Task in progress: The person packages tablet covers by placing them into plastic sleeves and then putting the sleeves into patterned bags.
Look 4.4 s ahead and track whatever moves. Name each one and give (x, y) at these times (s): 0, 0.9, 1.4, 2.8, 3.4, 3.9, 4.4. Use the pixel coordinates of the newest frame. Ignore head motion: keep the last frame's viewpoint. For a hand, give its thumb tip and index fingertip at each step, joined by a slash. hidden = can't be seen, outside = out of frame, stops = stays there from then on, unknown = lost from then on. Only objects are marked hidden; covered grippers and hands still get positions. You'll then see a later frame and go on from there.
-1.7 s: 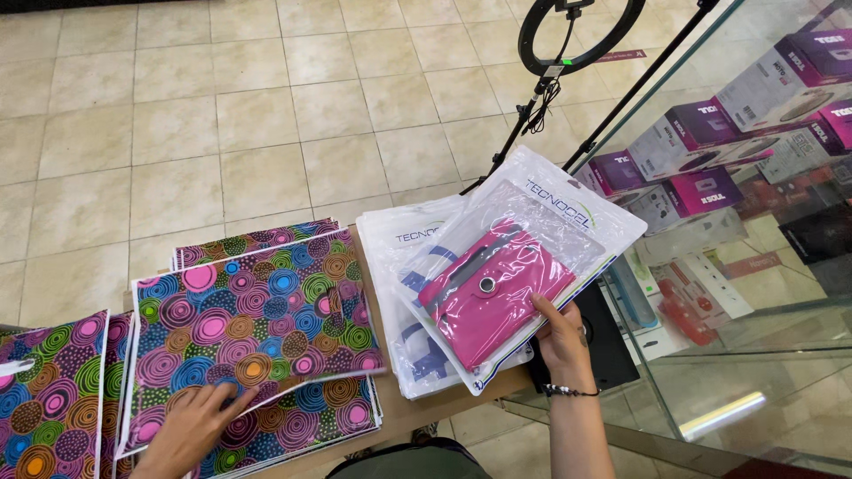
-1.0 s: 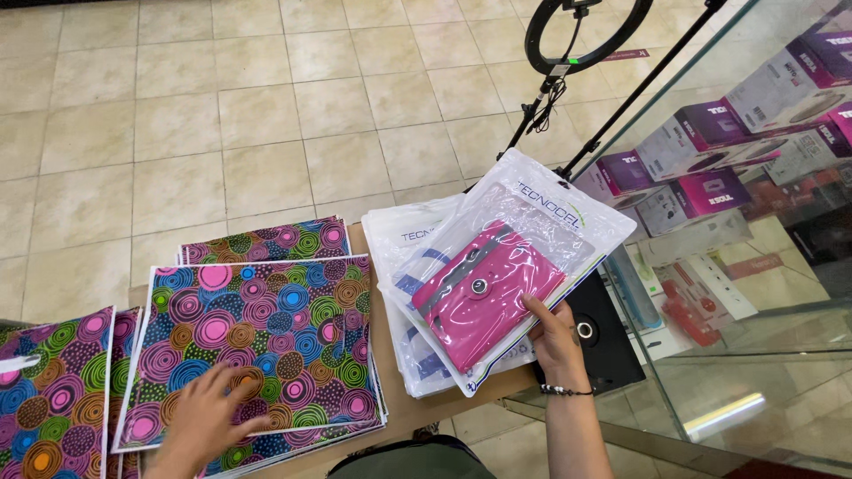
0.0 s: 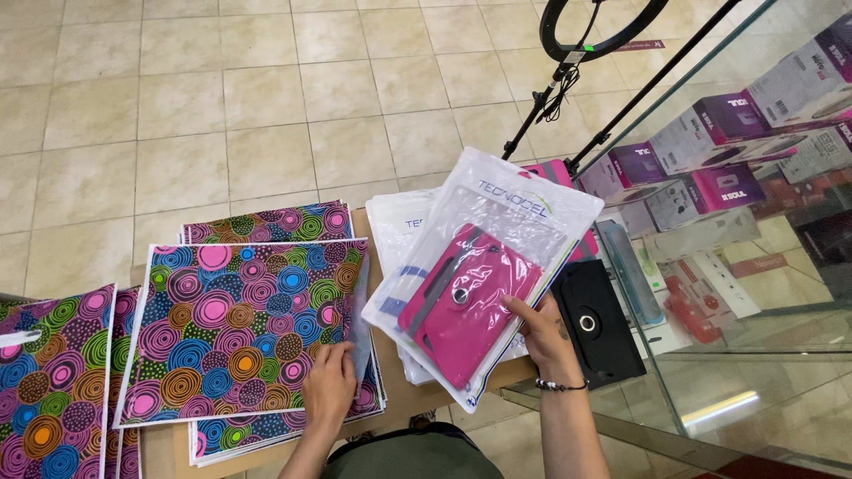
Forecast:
plastic sleeve with pink tablet cover: (485, 273) (437, 275) (428, 281) (340, 252) hidden hidden hidden
colorful patterned bag: (244, 330) (258, 342) (271, 366) (319, 327) (177, 412) outside (13, 464)
left hand: (348, 355)/(353, 346) (370, 384)/(358, 339) (394, 385)/(376, 329) (215, 288)/(193, 264) outside outside outside
right hand: (507, 297)/(513, 284) (439, 300)/(443, 290) (412, 325)/(420, 315) (456, 277)/(471, 220) (355, 271)/(365, 236) outside/(4, 296) (140, 405)/(156, 388)

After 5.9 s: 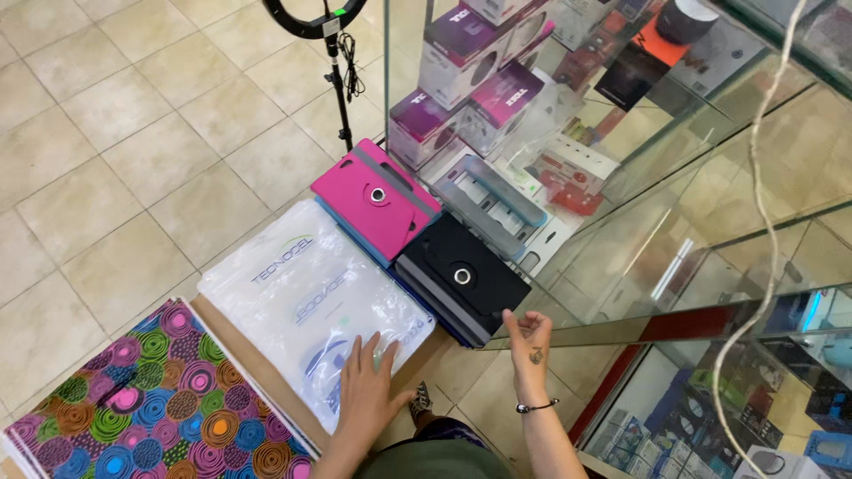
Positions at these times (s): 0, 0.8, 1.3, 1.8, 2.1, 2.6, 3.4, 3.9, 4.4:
black tablet cover: (463, 277) (463, 277) (466, 274) (474, 272) (453, 267) (409, 272) (405, 277) (414, 276) (415, 282)
white Tecnocel plastic sleeve: (317, 310) (317, 310) (319, 310) (322, 310) (288, 348) (261, 382) (268, 343) (263, 339) (269, 335)
left hand: (415, 396)/(395, 345) (393, 364)/(396, 347) (385, 361)/(386, 345) (381, 367)/(376, 358) (269, 400)/(260, 406) (188, 445)/(170, 474) (301, 353)/(264, 330) (371, 350)/(356, 329) (366, 354)/(355, 344)
right hand: (512, 311)/(528, 311) (501, 308)/(514, 313) (506, 310)/(513, 315) (520, 310)/(540, 308) (509, 306)/(509, 279) (473, 297)/(470, 274) (470, 297)/(467, 273) (477, 297)/(479, 275) (482, 295)/(482, 276)

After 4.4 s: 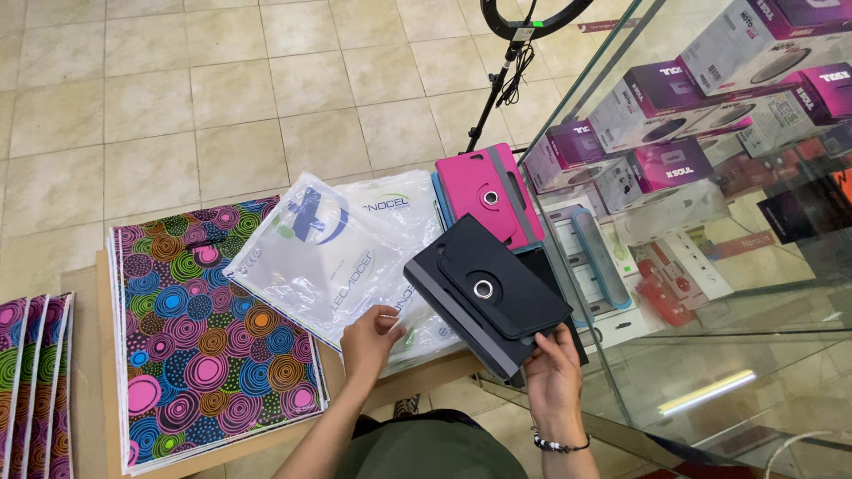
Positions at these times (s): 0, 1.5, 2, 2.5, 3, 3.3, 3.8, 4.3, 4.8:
black tablet cover: (485, 290) (474, 332) (431, 314) (386, 281) (366, 293) (385, 302) (377, 326) (351, 310) (399, 308)
white Tecnocel plastic sleeve: (333, 266) (346, 272) (330, 296) (372, 279) (397, 310) (412, 314) (424, 331) (383, 271) (374, 307)
left hand: (404, 329)/(399, 315) (396, 343)/(405, 313) (412, 329)/(417, 317) (440, 354)/(450, 344) (475, 401)/(486, 395) (395, 304)/(380, 270) (352, 315)/(341, 294) (306, 327)/(300, 290) (308, 352)/(286, 292)
right hand: (539, 338)/(548, 320) (534, 328)/(532, 311) (487, 334)/(495, 317) (449, 333)/(459, 302) (468, 302)/(449, 294) (435, 328)/(444, 291) (459, 329)/(460, 287) (488, 264)/(485, 263) (408, 269)/(412, 264)

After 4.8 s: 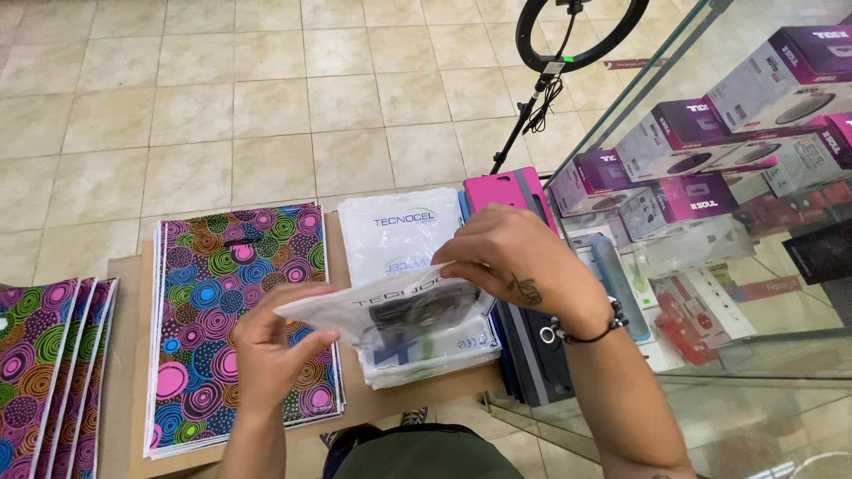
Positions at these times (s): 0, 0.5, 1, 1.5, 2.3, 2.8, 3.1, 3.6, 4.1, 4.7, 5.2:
white Tecnocel plastic sleeve: (399, 306) (411, 297) (409, 301) (415, 297) (412, 299) (403, 291) (408, 288) (410, 287) (422, 280) (430, 279) (421, 279)
left hand: (336, 343)/(320, 285) (379, 302)/(374, 294) (373, 312)/(354, 291) (366, 307)/(352, 296) (384, 314)/(364, 286) (374, 286)/(374, 283) (386, 307)/(387, 274) (373, 289)/(382, 288) (391, 275)/(395, 278) (428, 259)/(424, 261) (442, 252)/(442, 247)
right hand: (438, 269)/(441, 266) (395, 295)/(399, 291) (379, 303)/(380, 300) (370, 294)/(377, 301) (411, 288)/(399, 279) (433, 281)/(434, 280) (428, 271)/(434, 277) (432, 273)/(443, 277) (453, 268)/(458, 270) (463, 261)/(461, 244) (469, 264)/(463, 230)

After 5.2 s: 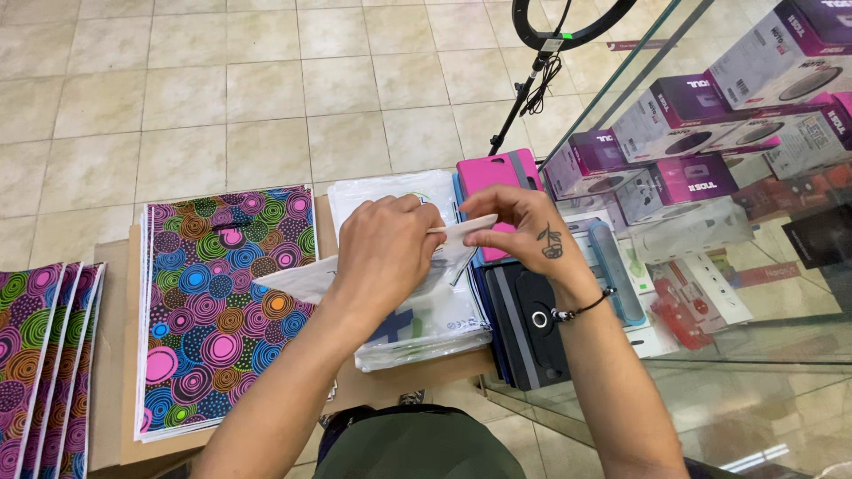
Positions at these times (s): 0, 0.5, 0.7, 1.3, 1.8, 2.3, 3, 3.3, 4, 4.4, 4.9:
black tablet cover: hidden hidden hidden (387, 286) (384, 287) (404, 275) (400, 311) (393, 318) (457, 285) (464, 296) (450, 297)
white Tecnocel plastic sleeve: (413, 263) (405, 266) (406, 266) (397, 273) (380, 274) (412, 225) (425, 265) (408, 267) (477, 240) (485, 252) (472, 252)
left hand: (434, 236)/(434, 231) (445, 233)/(448, 230) (446, 232)/(448, 228) (347, 266)/(351, 267) (293, 278)/(284, 280) (354, 320)/(345, 285) (387, 305)/(368, 320) (358, 305)/(362, 256) (308, 315)/(298, 309) (304, 326)/(301, 318) (292, 320)/(288, 305)
right hand: (462, 248)/(456, 213) (459, 244)/(460, 201) (467, 235)/(474, 199) (448, 285)/(438, 232) (432, 288)/(430, 270) (455, 256)/(450, 236) (443, 296)/(425, 273) (445, 304)/(432, 280) (497, 281)/(507, 271) (512, 290)/(524, 281) (499, 288)/(509, 280)

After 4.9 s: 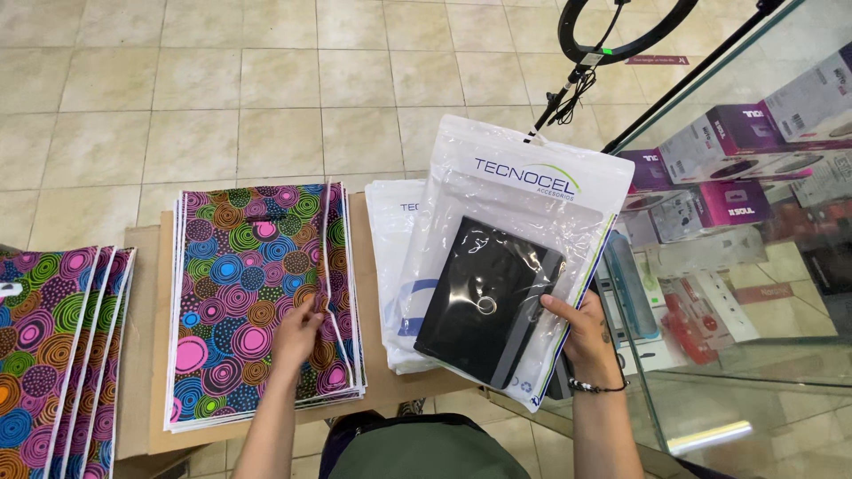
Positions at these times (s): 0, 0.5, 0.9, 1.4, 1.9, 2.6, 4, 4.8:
black tablet cover: (489, 303) (485, 268) (491, 251) (484, 279) (442, 316) (395, 273) (362, 241) hidden
white Tecnocel plastic sleeve: (513, 259) (517, 238) (528, 224) (521, 250) (457, 281) (435, 256) (392, 194) hidden
colorful patterned bag: (260, 301) (292, 255) (242, 309) (241, 313) (228, 311) (228, 332) (310, 320) (198, 303)
left hand: (323, 316)/(317, 300) (221, 351)/(277, 308) (215, 371)/(230, 366) (369, 363)/(353, 353) (343, 356)/(342, 347) (354, 369)/(348, 353) (258, 227)/(259, 209) (19, 289)/(32, 273)
right hand: (539, 297)/(548, 289) (536, 280)/(544, 264) (535, 262)/(550, 257) (530, 287)/(546, 282) (487, 303)/(493, 292) (422, 288)/(448, 297) (428, 288)/(460, 248) (426, 264)/(465, 192)

